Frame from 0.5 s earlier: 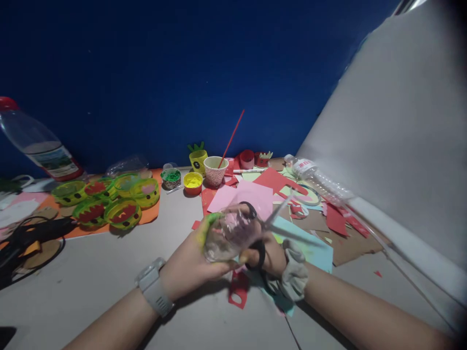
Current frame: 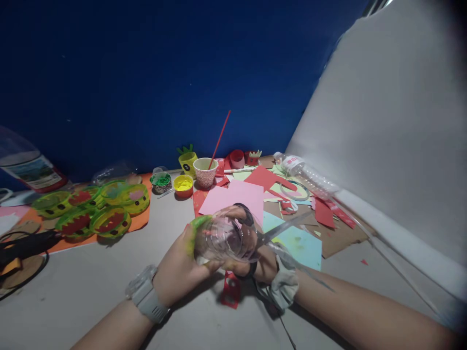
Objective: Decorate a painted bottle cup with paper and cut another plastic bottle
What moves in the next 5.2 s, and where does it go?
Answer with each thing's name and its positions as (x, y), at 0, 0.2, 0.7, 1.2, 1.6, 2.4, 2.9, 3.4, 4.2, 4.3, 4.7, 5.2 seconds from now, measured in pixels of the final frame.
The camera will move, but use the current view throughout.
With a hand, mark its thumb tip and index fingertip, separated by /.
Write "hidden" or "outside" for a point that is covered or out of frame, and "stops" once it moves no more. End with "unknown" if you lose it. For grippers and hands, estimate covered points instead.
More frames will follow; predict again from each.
clear cut plastic bottle: (225, 241) (224, 241) (220, 232) (211, 240) (209, 239) (208, 240) (207, 240) stops
black-handled scissors: hidden (259, 241) (265, 219) (252, 210) (251, 208) (249, 210) (248, 213) (245, 212) (247, 216) stops
left hand: (223, 258)/(214, 218) (225, 257)/(216, 217) (225, 251)/(218, 216) (230, 237)/(229, 219) (224, 237)/(223, 219) (219, 234)/(221, 225) (218, 233)/(219, 227) (218, 233)/(214, 233) (218, 235)/(206, 240) (217, 235)/(205, 242) (217, 235)/(205, 242) (219, 236)/(210, 238)

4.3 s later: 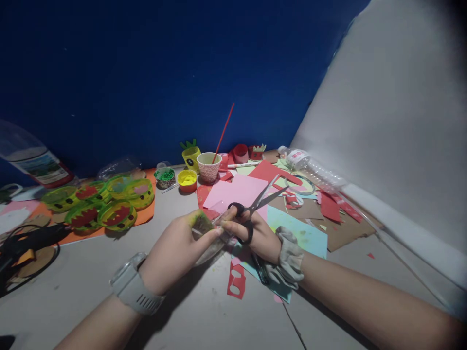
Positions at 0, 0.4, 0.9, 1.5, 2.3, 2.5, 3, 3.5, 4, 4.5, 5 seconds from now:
clear cut plastic bottle: (209, 233) (209, 233) (209, 233) (210, 233) (211, 232) (211, 232) (212, 230) (214, 228) (214, 226) (208, 212) (221, 217)
black-handled scissors: (252, 209) (251, 210) (251, 209) (251, 209) (249, 207) (247, 207) (246, 207) (251, 208) (257, 207) (254, 194) (252, 202)
left hand: (222, 228)/(210, 235) (223, 228)/(210, 235) (225, 228)/(215, 231) (224, 234)/(212, 228) (222, 236)/(208, 227) (223, 235)/(208, 226) (222, 234)/(208, 225) (226, 238)/(216, 217) (221, 235)/(211, 199) (213, 215)/(210, 204) (226, 234)/(216, 209)
right hand: (224, 223)/(223, 228) (222, 223)/(225, 228) (223, 223)/(223, 224) (223, 222)/(218, 220) (222, 223)/(216, 216) (221, 222)/(217, 212) (220, 223)/(218, 202) (229, 228)/(218, 196) (229, 219)/(226, 189) (235, 200)/(228, 188) (230, 218)/(222, 203)

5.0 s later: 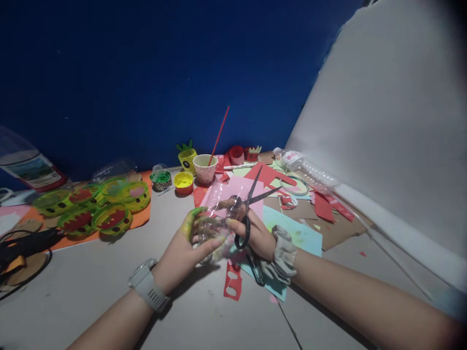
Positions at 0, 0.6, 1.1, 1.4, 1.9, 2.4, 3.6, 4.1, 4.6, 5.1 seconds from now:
clear cut plastic bottle: (217, 219) (185, 196) (182, 197) (180, 201) (179, 200) (180, 199) stops
black-handled scissors: (247, 203) (226, 221) stops
left hand: (223, 236)/(213, 211) (188, 206)/(187, 198) (195, 211)/(179, 189) (193, 213)/(175, 190) (194, 212)/(175, 189) (193, 212)/(177, 192) (194, 210)/(179, 195) (194, 208)/(180, 195) (197, 210)/(183, 200) (197, 208)/(184, 198)
right hand: (226, 220)/(218, 205) (219, 241)/(234, 232) (222, 235)/(239, 231) (221, 239)/(238, 233) (230, 231)/(240, 231) (228, 230)/(241, 236) (233, 233)/(239, 236) (223, 235)/(238, 237) (225, 236)/(238, 237) (220, 237)/(242, 239)

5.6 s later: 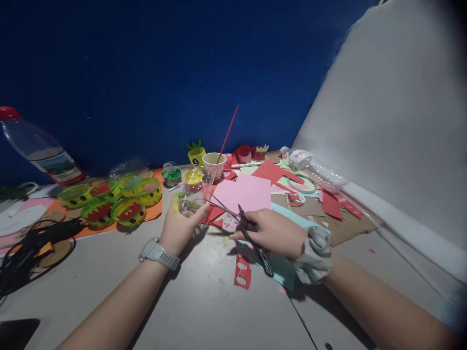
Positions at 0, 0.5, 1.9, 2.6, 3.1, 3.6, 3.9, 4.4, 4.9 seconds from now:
black-handled scissors: (233, 215) (235, 216) (239, 208) (225, 189) (220, 189) (219, 190) (221, 196) stops
left hand: (209, 203)/(195, 193) (211, 207)/(196, 199) (209, 207)/(196, 200) (205, 204)/(195, 203) stops
right hand: (233, 233)/(255, 233) (238, 237)/(264, 236) (235, 220)/(265, 235) (213, 184)/(258, 223) (210, 192)/(252, 215) (206, 178)/(235, 191) (215, 210)/(250, 213) (216, 204)/(251, 216) (209, 199)/(242, 215)

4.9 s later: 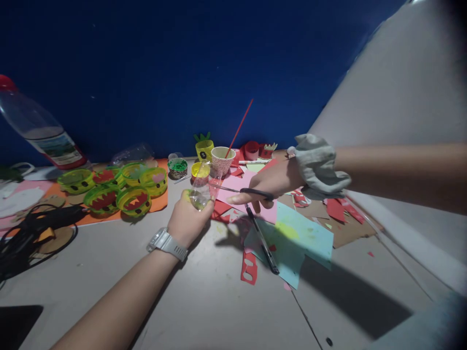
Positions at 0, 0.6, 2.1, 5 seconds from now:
black-handled scissors: (236, 192) (238, 192) (255, 222) hidden
left hand: (211, 200)/(200, 199) (213, 201)/(201, 196) (208, 194)/(210, 193) (216, 200)/(210, 206)
right hand: (225, 194)/(254, 213) (231, 204)/(263, 217) (256, 229)/(252, 217) unknown

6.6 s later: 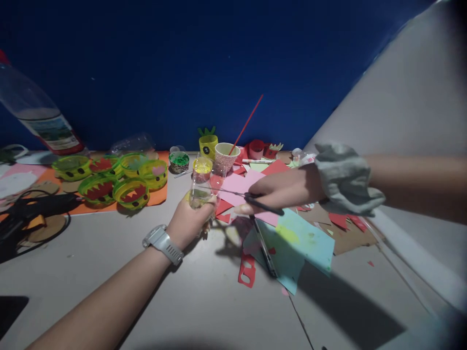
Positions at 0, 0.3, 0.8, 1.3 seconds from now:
clear cut plastic bottle: (206, 185) (202, 183) (213, 192) (207, 185)
black-handled scissors: (241, 195) (268, 205) (258, 232) (261, 215)
left hand: (216, 198)/(211, 201) (215, 192)/(209, 191) (212, 195)/(216, 199) (219, 198)/(210, 186)
right hand: (231, 198)/(265, 213) (260, 218)/(256, 223) (257, 238)/(262, 236) (256, 227)/(261, 224)

